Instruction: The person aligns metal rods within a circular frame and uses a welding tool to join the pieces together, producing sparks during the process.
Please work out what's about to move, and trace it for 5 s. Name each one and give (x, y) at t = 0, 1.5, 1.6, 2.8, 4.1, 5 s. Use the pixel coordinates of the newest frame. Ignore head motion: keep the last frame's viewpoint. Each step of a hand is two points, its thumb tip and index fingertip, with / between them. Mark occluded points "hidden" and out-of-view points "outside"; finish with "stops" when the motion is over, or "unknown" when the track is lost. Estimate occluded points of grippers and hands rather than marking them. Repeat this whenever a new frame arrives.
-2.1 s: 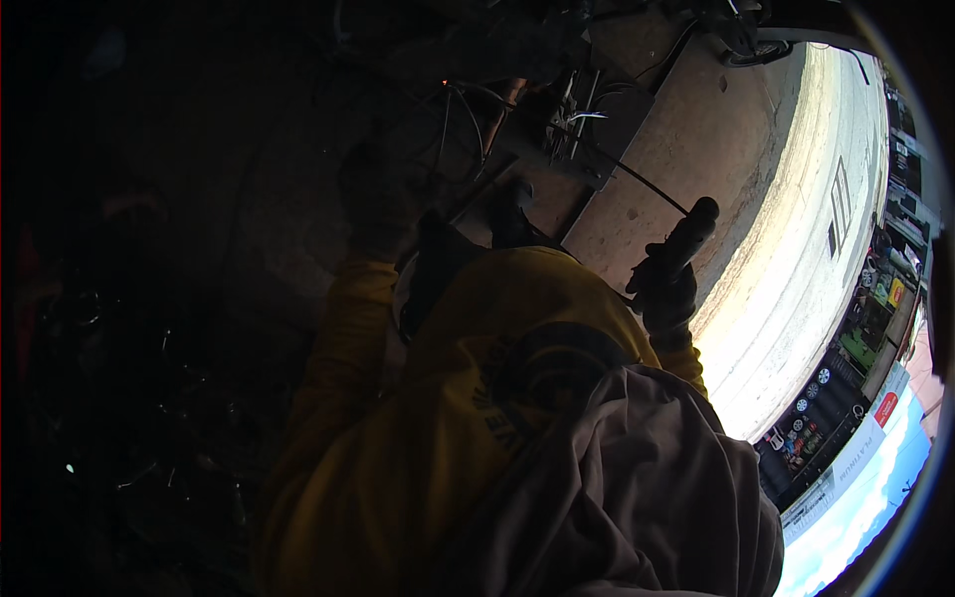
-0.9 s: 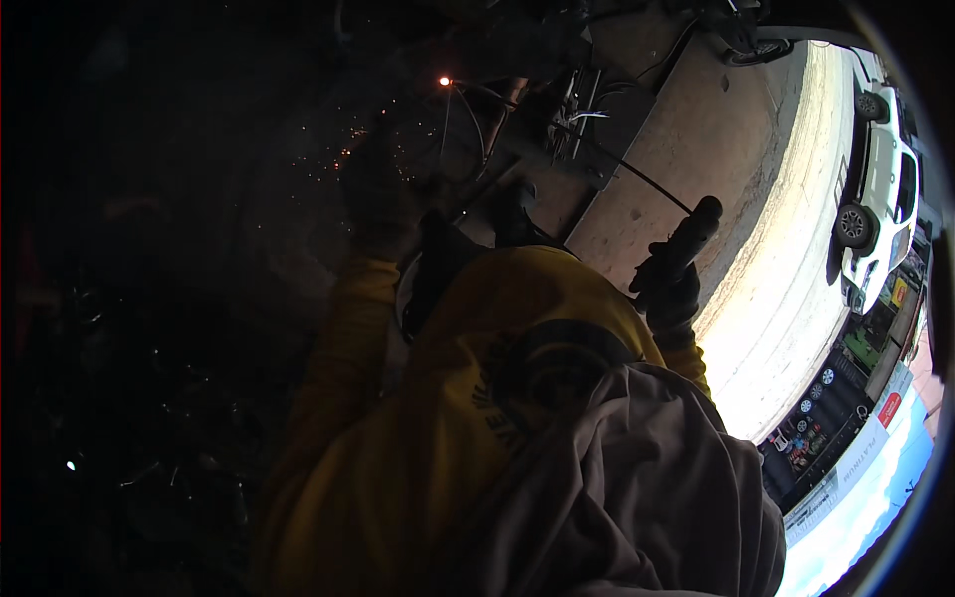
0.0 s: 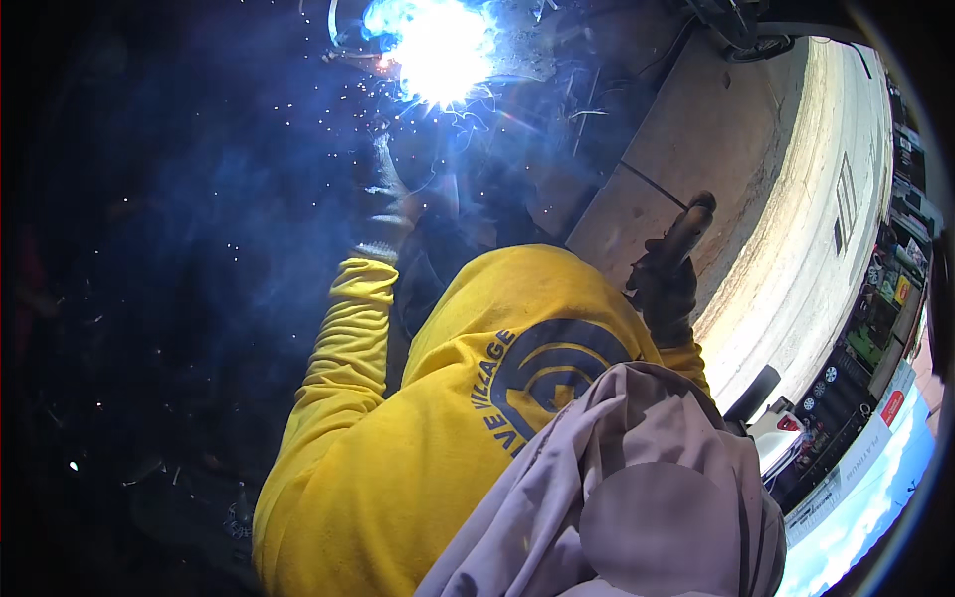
welding electrode holder: (685, 233) (669, 223) (669, 223) (662, 256) (677, 240) (657, 244)
circular metal rod frame: hidden (435, 130) (434, 131) (425, 174) (438, 155) (422, 168)
left hand: (434, 175)/(394, 127) (436, 176)/(394, 123) (429, 173)/(390, 124) (428, 208)/(387, 162) (432, 203)/(390, 162) (433, 214)/(383, 167)
right hand: (638, 265)/(648, 244) (626, 257)/(636, 237) (624, 256)/(637, 235) (616, 289)/(625, 269) (630, 275)/(638, 254) (620, 281)/(624, 262)

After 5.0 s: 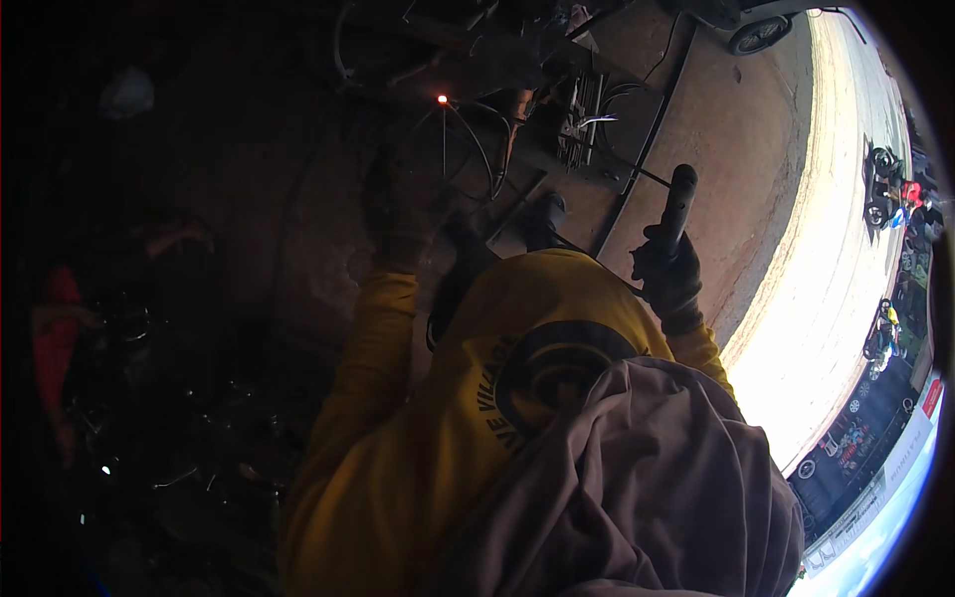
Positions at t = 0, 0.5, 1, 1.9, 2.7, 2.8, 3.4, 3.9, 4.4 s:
welding electrode holder: (676, 207) (679, 199) (685, 200) (676, 195) (676, 191) (684, 191) (679, 191) stops
left hand: (459, 191)/(411, 149) (468, 191)/(416, 144) (467, 188)/(422, 140) (463, 183)/(411, 137) (451, 178)/(415, 133) (455, 177)/(429, 128) (454, 182)/(424, 139) (466, 181)/(411, 133) (466, 182)/(409, 133)
right hand: (645, 248)/(646, 230) (647, 245)/(653, 222) (648, 244)/(655, 221) (647, 233)/(650, 219) (643, 239)/(649, 219) (649, 239)/(652, 216) (649, 235)/(652, 216) stops

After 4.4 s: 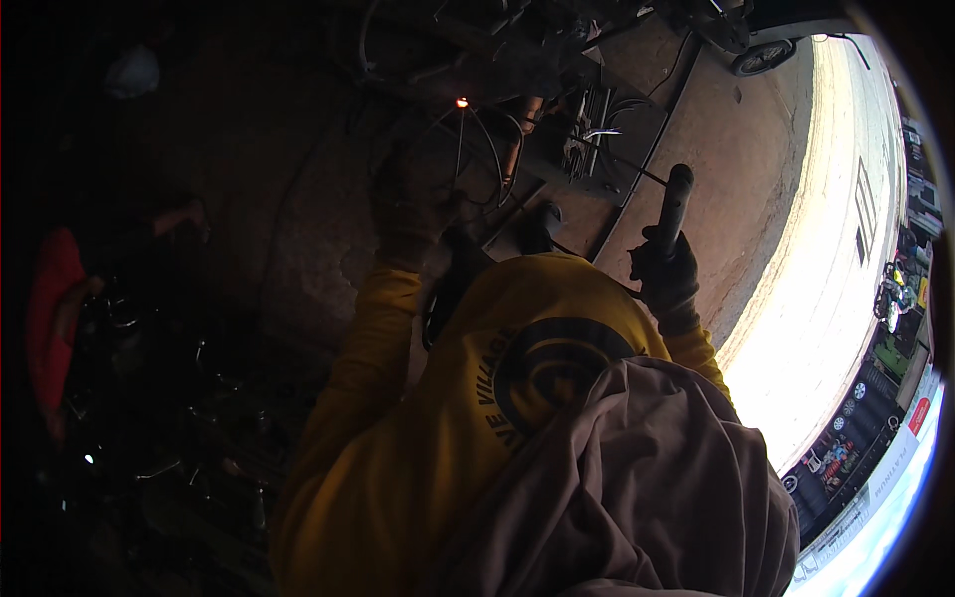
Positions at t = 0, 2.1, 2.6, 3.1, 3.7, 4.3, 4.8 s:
welding electrode holder: (673, 206) hidden outside stops
metal chipping hammer: hidden hidden hidden hidden hidden (610, 32) (550, 131)
left hand: (468, 194)/(416, 143) (456, 199)/(401, 142) (452, 197)/(395, 142) (446, 195)/(394, 136) (450, 199)/(402, 134) (453, 198)/(400, 150) (458, 193)/(407, 146)

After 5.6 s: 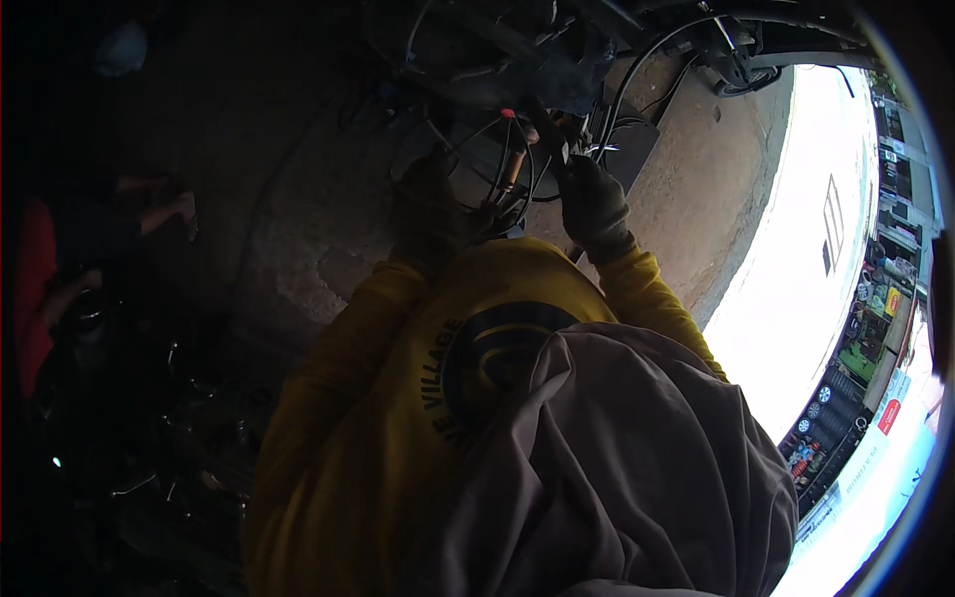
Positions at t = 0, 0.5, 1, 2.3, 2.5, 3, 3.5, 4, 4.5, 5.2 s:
metal chipping hammer: (548, 131) (554, 132) (551, 134) (557, 129) (546, 139) (546, 144) (537, 134) (536, 135) (554, 136) (572, 136)

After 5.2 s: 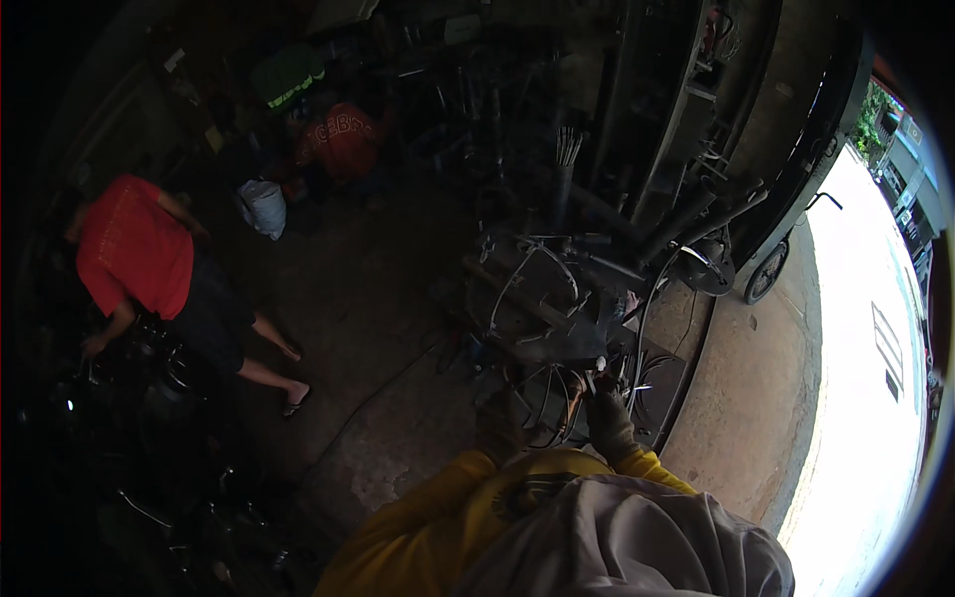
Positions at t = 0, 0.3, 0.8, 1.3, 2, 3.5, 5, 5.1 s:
right hand: (586, 400)/(587, 391) (584, 417)/(586, 414) (581, 403)/(583, 394) (588, 397)/(588, 390) (583, 399)/(581, 386) stops

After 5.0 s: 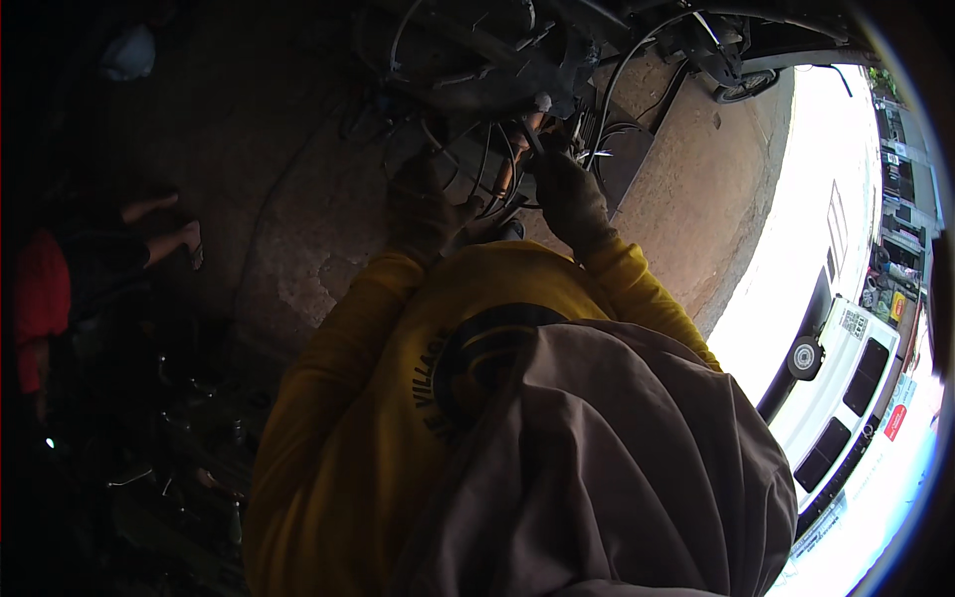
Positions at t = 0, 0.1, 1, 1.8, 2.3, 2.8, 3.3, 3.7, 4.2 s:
metal chipping hammer: (533, 131) (558, 122) (553, 114) (556, 110) (555, 109) (544, 107) (549, 112) (542, 109) (535, 137)
right hand: (542, 179)/(529, 162) (550, 178)/(537, 157) (551, 171)/(531, 153) (553, 165)/(533, 149) (554, 167)/(543, 145) (551, 159)/(544, 141) (557, 169)/(546, 155) (551, 162)/(543, 145) (542, 165)/(541, 147)

